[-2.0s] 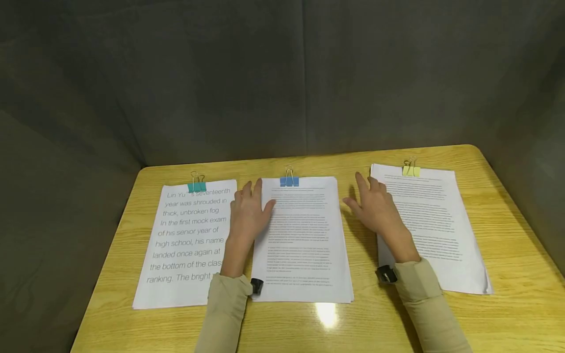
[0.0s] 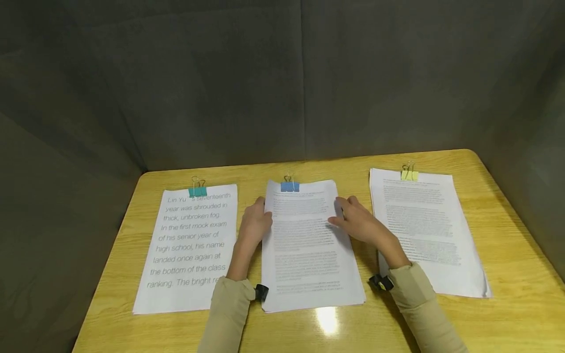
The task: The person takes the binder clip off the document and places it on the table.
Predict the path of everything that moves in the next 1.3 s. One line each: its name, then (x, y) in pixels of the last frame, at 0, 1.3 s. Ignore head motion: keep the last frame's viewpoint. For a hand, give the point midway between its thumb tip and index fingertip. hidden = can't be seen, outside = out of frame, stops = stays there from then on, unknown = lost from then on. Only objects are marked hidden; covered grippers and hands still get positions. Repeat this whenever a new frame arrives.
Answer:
blue binder clip: (290, 185) (305, 166)
left hand: (269, 203) (275, 192)
right hand: (331, 207) (310, 150)

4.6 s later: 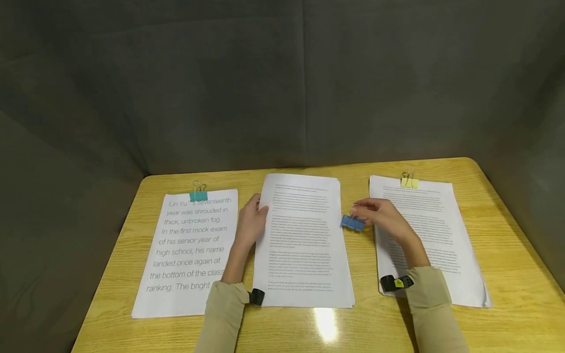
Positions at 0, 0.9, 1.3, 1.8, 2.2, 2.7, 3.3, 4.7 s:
blue binder clip: (353, 223) (353, 228) stops
left hand: (270, 199) (268, 199) (267, 200) (268, 201) (266, 201) (263, 200) (267, 198) (164, 226)
right hand: (350, 205) (348, 212) (349, 214) (350, 214) (350, 217) (352, 214) (360, 202) (249, 217)

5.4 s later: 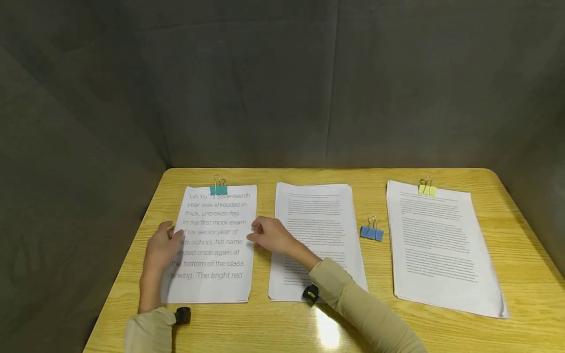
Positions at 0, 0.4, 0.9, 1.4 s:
large-print paper stack: (213, 243) (214, 242) (215, 229) (254, 222)
teal binder clip: (219, 189) (219, 188) (217, 170) (258, 157)
left hand: (183, 224) (185, 229) (184, 217) (221, 206)
right hand: (253, 228) (254, 227) (262, 216) (294, 206)

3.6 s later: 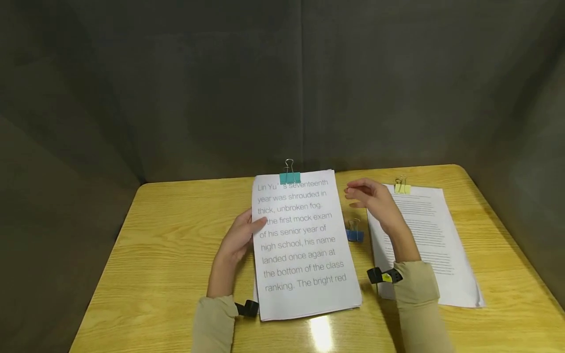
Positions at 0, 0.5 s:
right hand: (345, 187) (319, 157)

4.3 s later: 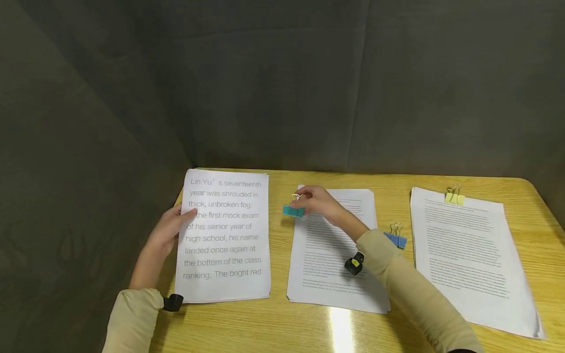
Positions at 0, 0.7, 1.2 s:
teal binder clip: (294, 210) (274, 235) (275, 237)
right hand: (293, 198) (273, 222) (276, 227)

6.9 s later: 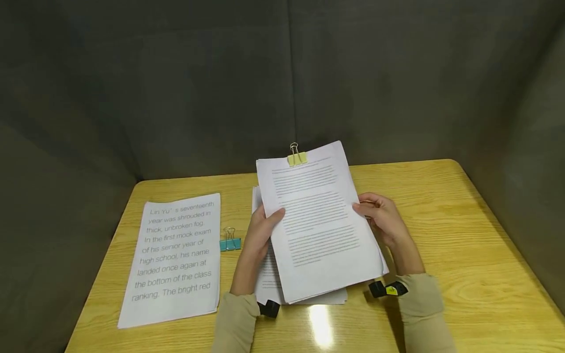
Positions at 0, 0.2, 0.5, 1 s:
right hand: (350, 202) (347, 203) (355, 191) unknown

